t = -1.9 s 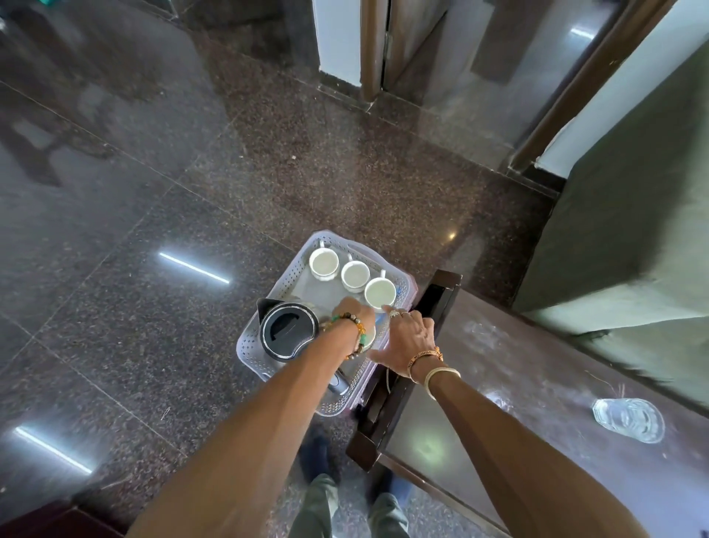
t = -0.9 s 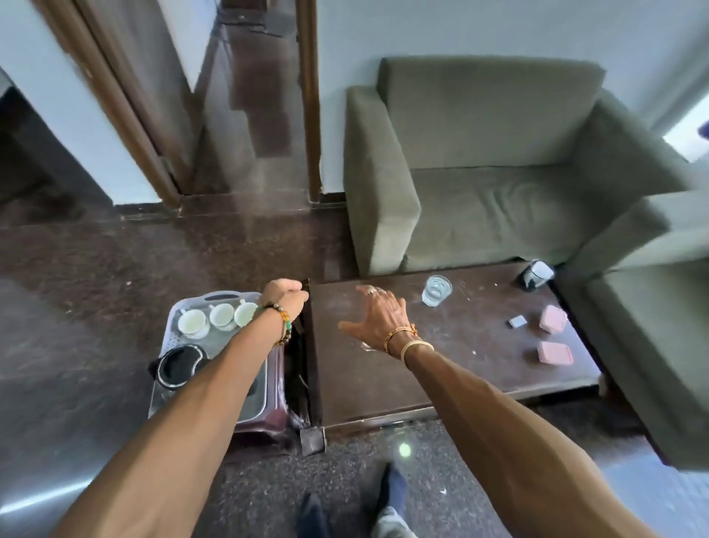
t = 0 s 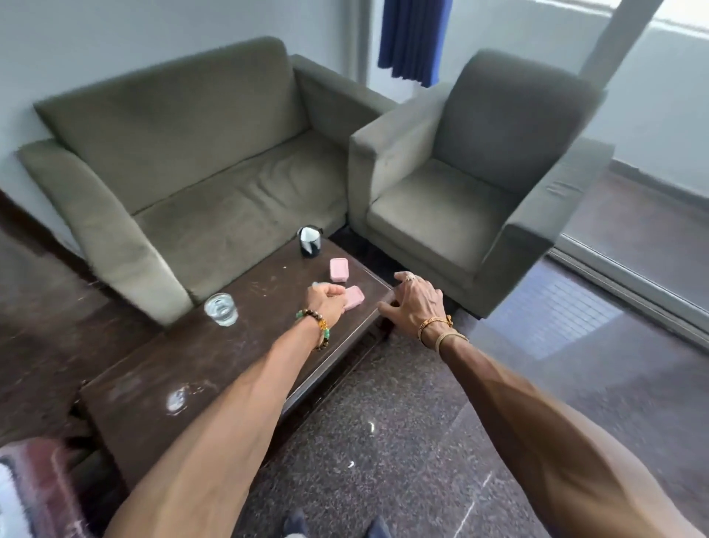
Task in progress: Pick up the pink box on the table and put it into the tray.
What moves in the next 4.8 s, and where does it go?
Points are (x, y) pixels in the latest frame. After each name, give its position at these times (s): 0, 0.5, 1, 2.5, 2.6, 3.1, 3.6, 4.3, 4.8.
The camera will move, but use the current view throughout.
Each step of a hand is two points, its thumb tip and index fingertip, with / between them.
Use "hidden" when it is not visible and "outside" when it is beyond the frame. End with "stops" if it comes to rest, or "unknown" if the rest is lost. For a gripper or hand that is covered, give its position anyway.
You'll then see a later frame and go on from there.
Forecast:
pink lidded box: (352, 297) (352, 297) (352, 297) (320, 279) (301, 270) (212, 324) (11, 533) outside outside
left hand: (346, 300)/(347, 295) (389, 271)/(389, 266) (366, 237)/(367, 233) (311, 285)/(306, 284) (294, 276)/(288, 275) (207, 338)/(198, 332) outside outside outside
right hand: (378, 302)/(394, 280) (409, 275)/(425, 258) (378, 238)/(391, 226) (328, 269)/(321, 270) (311, 258)/(302, 261) (222, 308)/(209, 312) (27, 502)/(12, 509) outside outside

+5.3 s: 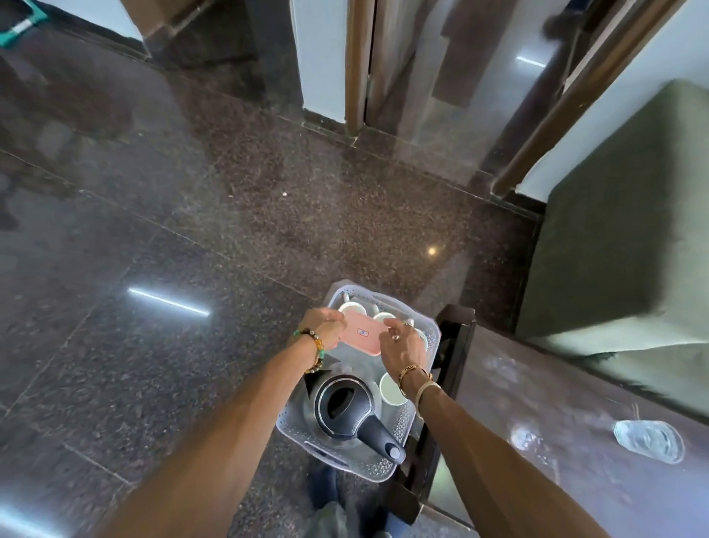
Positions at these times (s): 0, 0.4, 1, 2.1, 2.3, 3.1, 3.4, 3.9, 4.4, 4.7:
pink lidded box: (363, 332) (357, 346) stops
left hand: (343, 326)/(343, 321) (340, 336)/(337, 333) (337, 331)/(333, 335) outside outside outside outside outside outside outside
right hand: (385, 336)/(380, 325) (374, 349)/(372, 337) (385, 348)/(386, 334) outside outside outside unknown

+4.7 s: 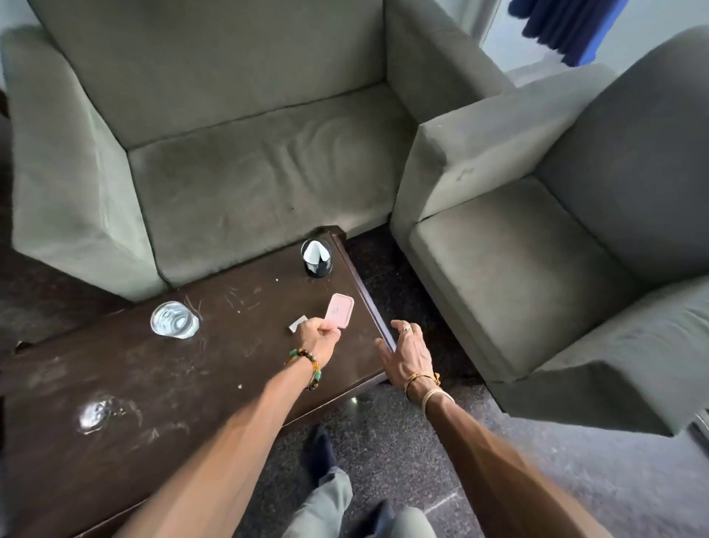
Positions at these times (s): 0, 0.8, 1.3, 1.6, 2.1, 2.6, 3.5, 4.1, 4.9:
pink lidded box: (339, 311) (339, 310) (329, 308) (273, 276) (92, 384) outside outside outside outside
left hand: (335, 335)/(335, 331) (327, 309)/(320, 305) (313, 314)/(318, 309) (259, 284)/(257, 282) (70, 411)/(65, 406) outside outside outside outside
right hand: (378, 341)/(393, 325) (357, 310)/(360, 308) (341, 304)/(334, 294) (285, 266)/(274, 261) (105, 371)/(89, 363) outside outside outside outside

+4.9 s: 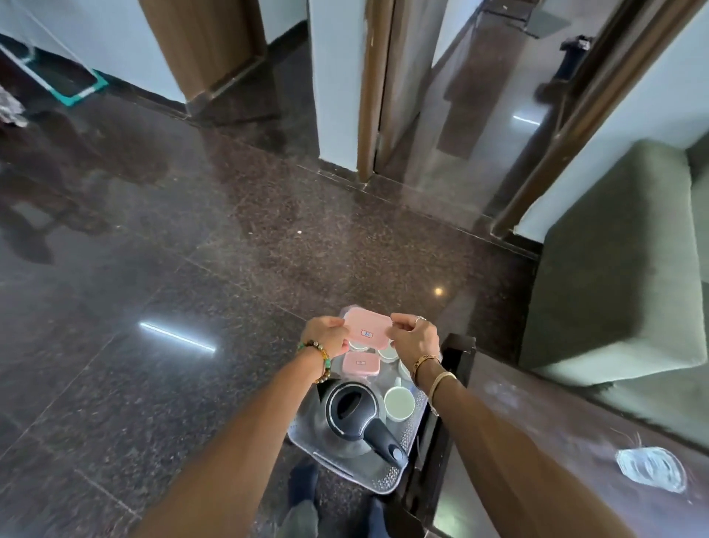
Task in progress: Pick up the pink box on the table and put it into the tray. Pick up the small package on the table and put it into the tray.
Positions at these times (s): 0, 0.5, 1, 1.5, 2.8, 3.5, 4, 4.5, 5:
left hand: (349, 334)/(346, 326) (354, 340)/(350, 333) (350, 312)/(344, 312) (405, 314)/(399, 308) outside unknown
right hand: (389, 335)/(387, 320) (380, 348)/(380, 338) (394, 327)/(409, 319) (441, 347)/(461, 338) unknown

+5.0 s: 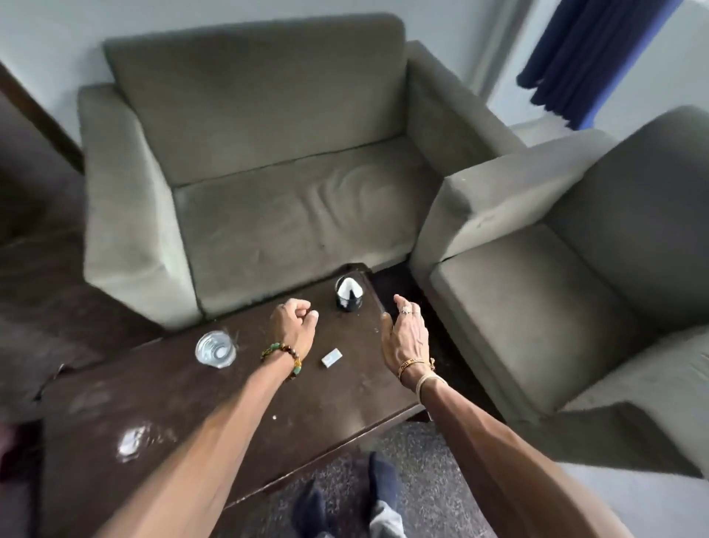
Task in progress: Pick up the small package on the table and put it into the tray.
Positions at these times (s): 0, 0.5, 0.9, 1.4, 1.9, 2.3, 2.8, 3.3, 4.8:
small white and blue package: (331, 357) (331, 357) (331, 357) (330, 361) (319, 314) (332, 204) (323, 166) outside outside
left hand: (313, 316)/(310, 310) (299, 368)/(295, 366) (321, 366)/(317, 363) (325, 369)/(322, 362) (310, 318)/(307, 311) (321, 214)/(318, 200) (297, 182)/(294, 156) outside outside
right hand: (386, 315)/(397, 297) (343, 338)/(344, 324) (339, 356)/(336, 351) (337, 358)/(333, 353) (329, 304)/(329, 304) (354, 195)/(351, 194) (355, 164)/(350, 158) (6, 390)/outside outside

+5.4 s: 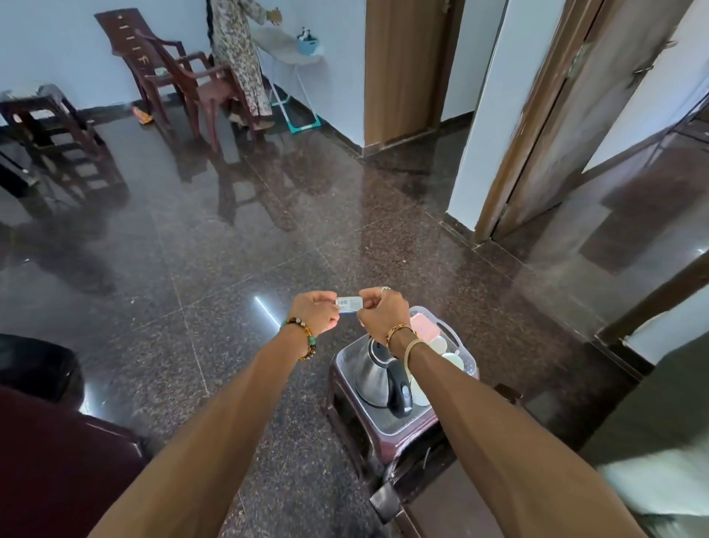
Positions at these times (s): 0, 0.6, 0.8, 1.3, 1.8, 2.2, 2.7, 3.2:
small white and blue package: (349, 304) (338, 270) (342, 265) (413, 288) (421, 322) (413, 334) (408, 338) (408, 324)
left hand: (338, 316)/(340, 301) (328, 280)/(333, 266) (332, 276)/(338, 261) (401, 292)/(408, 285) (412, 323)/(418, 317) (405, 333)/(407, 331) (404, 336)/(405, 336) (404, 313)/(404, 316)
right hand: (361, 314)/(357, 298) (345, 280)/(343, 273) (348, 276)/(348, 264) (421, 299)/(421, 288) (433, 334)/(431, 326) (420, 344)/(419, 336) (414, 352)/(412, 348) (428, 338)/(427, 337)

